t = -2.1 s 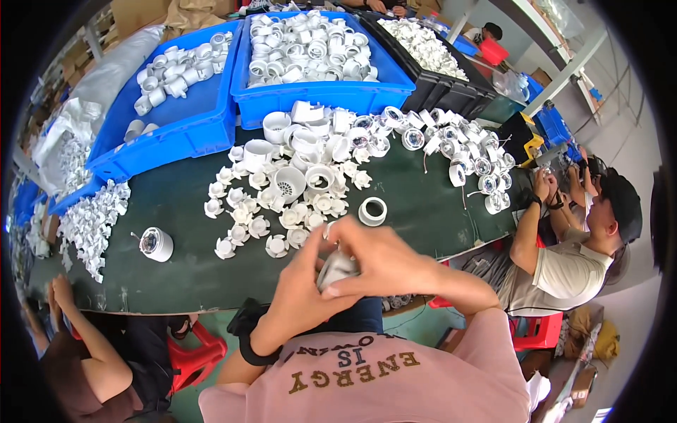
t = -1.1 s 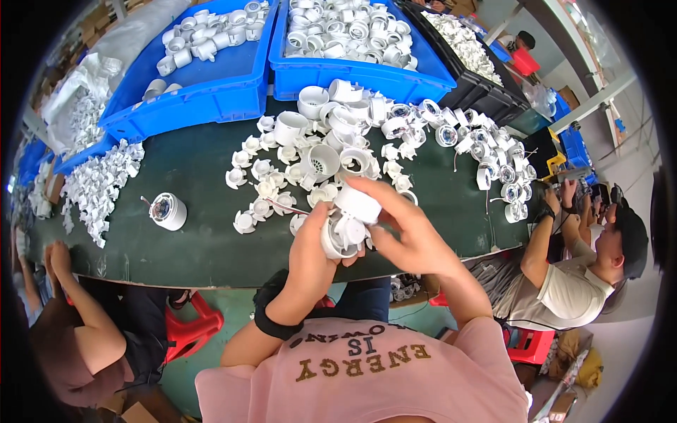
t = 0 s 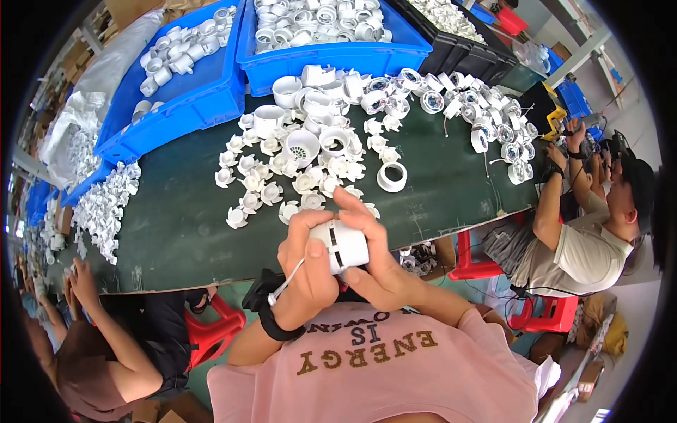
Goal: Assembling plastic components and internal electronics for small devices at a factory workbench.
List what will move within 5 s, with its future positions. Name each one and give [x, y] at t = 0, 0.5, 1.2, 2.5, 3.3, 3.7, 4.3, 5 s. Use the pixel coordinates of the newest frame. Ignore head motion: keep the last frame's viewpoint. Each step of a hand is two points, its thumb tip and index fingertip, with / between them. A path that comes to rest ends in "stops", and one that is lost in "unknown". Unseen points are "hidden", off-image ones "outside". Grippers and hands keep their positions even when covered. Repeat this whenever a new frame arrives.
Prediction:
white wired motor module: [322, 250] [291, 221] [345, 140] [315, 245] [309, 246] [320, 233] [147, 241] [146, 234]
white plastic housing sleeve: [351, 245] [308, 216] [324, 140] [302, 240] [294, 244] [304, 228] hidden hidden
white vented cup housing: [300, 147] [300, 147] [292, 139] [291, 255] [283, 245] [293, 226] [154, 246] [157, 236]
left hand: [314, 238]/[325, 216] [292, 208]/[300, 196] [284, 162]/[273, 169] [286, 270]/[286, 216] [267, 243]/[285, 214] [281, 228]/[283, 196] [141, 233]/[149, 233] [279, 226]/[266, 199]
right hand: [342, 273]/[344, 214] [327, 247]/[327, 191] [335, 169]/[339, 121] [317, 261]/[310, 222] [305, 269]/[309, 227] [313, 250]/[325, 213] [502, 126]/[518, 120] [450, 114]/[458, 107]

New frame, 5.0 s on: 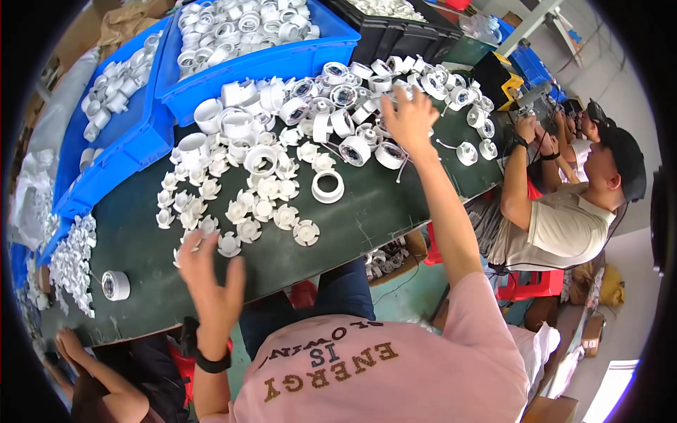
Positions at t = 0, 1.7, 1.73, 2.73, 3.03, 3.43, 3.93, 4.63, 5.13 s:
white wired motor module: hidden [321, 153] [321, 153] [197, 255] [209, 257] [208, 288] [218, 301] [219, 225] [281, 188]
white fan impeller: hidden hidden hidden [223, 246] [242, 244] [236, 275] hidden hidden hidden
white plastic housing sleeve: hidden hidden hidden [247, 186] [260, 254] [255, 267] [258, 286] [233, 210] [270, 191]
left hand: [218, 262]/[199, 240] [305, 243]/[292, 216] [303, 243]/[288, 214] [189, 239]/[220, 230] [218, 240]/[227, 224] [203, 268]/[231, 246] [215, 291]/[237, 256] [242, 237]/[224, 201] [204, 172]/[183, 132]
right hand: [387, 102]/[396, 94] [335, 160]/[329, 132] [335, 160]/[329, 133] [260, 187]/[264, 187] [251, 260]/[256, 236] [254, 279]/[250, 239] [259, 298]/[249, 253] [249, 245]/[253, 188] [281, 198]/[280, 166]

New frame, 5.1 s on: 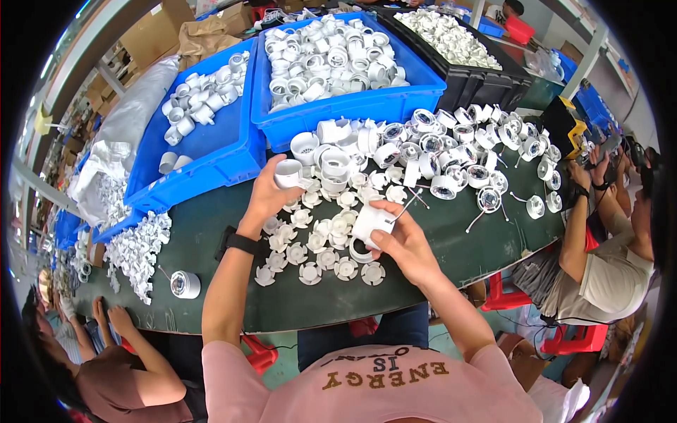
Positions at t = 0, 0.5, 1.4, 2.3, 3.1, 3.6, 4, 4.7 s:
white wired motor module: [384, 225] [368, 262] [356, 300] [208, 263] [199, 267] stops
white plastic housing sleeve: [368, 224] [353, 263] [344, 295] hidden hidden hidden hidden hidden
white vented cup housing: [288, 173] [333, 264] [331, 301] [216, 265] [212, 270] stops
white wired motor module: [489, 199] [489, 199] [489, 199] [494, 197] [429, 210] [422, 190] [421, 189] [413, 191]
left hand: [300, 193]/[283, 151] [312, 248]/[332, 234] [309, 301]/[330, 264] [204, 254]/[209, 256] [352, 290]/[344, 268] [343, 288]/[337, 270] [345, 291]/[336, 270] [354, 290]/[347, 266]
right hand: [379, 233]/[379, 203] [374, 284]/[365, 236] [356, 329]/[359, 269] [484, 205]/[489, 182] [432, 214]/[429, 192] [426, 193]/[426, 172] [424, 192]/[425, 171] [418, 195]/[416, 171]

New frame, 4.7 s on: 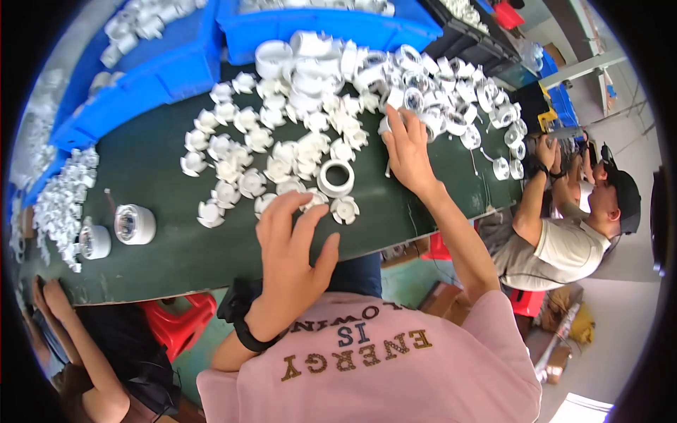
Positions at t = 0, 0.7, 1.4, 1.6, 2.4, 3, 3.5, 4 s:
white wired motor module: [388, 129] [250, 223] [306, 285] [314, 301] [321, 328] [402, 169] [414, 165] [415, 184]
white fan impeller: [267, 205] [285, 211] [300, 246] [298, 257] hidden hidden hidden hidden
white plastic housing sleeve: hidden [314, 85] [321, 251] [326, 262] [314, 282] [374, 151] [382, 159] [377, 172]
white vented cup housing: [273, 59] [273, 59] [273, 59] [273, 59] [273, 59] [273, 59] [265, 60] [298, 170]
left hand: [326, 239]/[322, 209] [233, 193]/[272, 183] [278, 234]/[297, 222] [277, 256]/[295, 229] [284, 286]/[294, 248] [346, 162]/[312, 110] [278, 74]/[253, 50] [296, 181]/[286, 135]
right hand: [392, 134]/[394, 108] [328, 82]/[330, 86] [319, 274]/[314, 224] [323, 282]/[320, 230] [311, 306]/[298, 221] [379, 158]/[376, 132] [417, 144]/[378, 145] [394, 194]/[390, 147]

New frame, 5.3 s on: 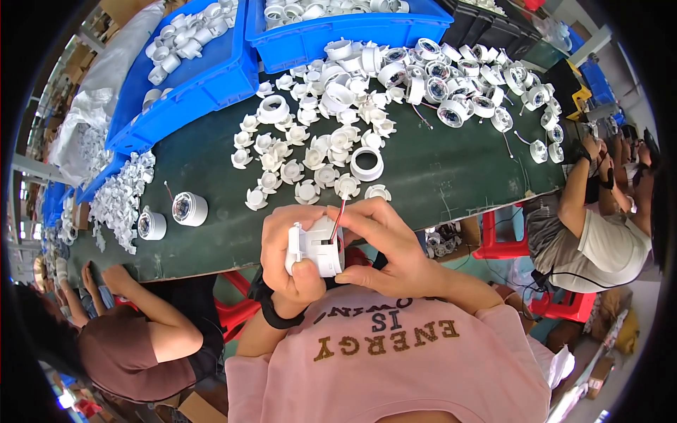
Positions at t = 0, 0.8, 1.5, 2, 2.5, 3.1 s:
white wired motor module: [334, 250] [206, 212] [190, 213] stops
white vented cup housing: [305, 251] [215, 214] [203, 215] stops
white wired motor module: [452, 113] [454, 113] [394, 145] [394, 145] hidden hidden
white wired motor module: hidden hidden [440, 91] [408, 164] [432, 145] [415, 154]
left hand: [305, 267]/[306, 217] [197, 205]/[204, 206] [372, 135]/[368, 109] [375, 99]/[369, 97] [406, 183]/[410, 158] [385, 180]/[378, 154]
right hand: [339, 282]/[332, 212] [441, 121]/[455, 97] [444, 65]/[438, 71] [399, 177]/[409, 145] [440, 147]/[434, 129] [420, 162]/[416, 135]

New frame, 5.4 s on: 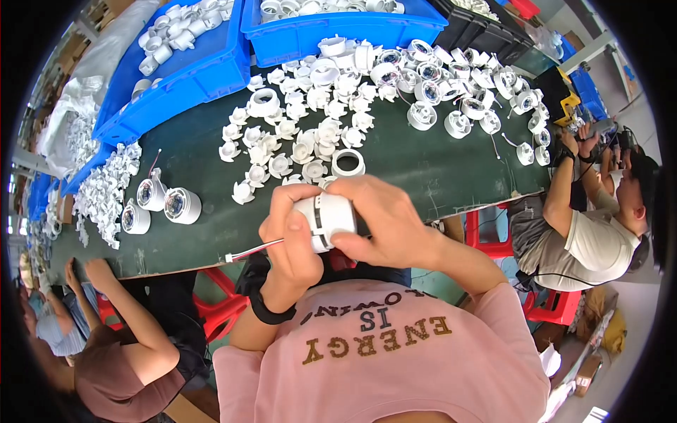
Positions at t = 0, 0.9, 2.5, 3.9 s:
white wired motor module: [308, 225] [314, 240] [416, 187] [407, 176]
white plastic housing sleeve: [337, 219] [338, 236] [406, 179] [397, 170]
bunch of white cup housings: hidden hidden [202, 15] [208, 65]
left hand: [296, 214]/[316, 193] [309, 234]/[322, 207] [207, 23]/[194, 8] [211, 82]/[226, 62]
right hand: [336, 236]/[334, 187] [333, 254]/[333, 206] [408, 199]/[420, 168] [396, 193]/[410, 157]

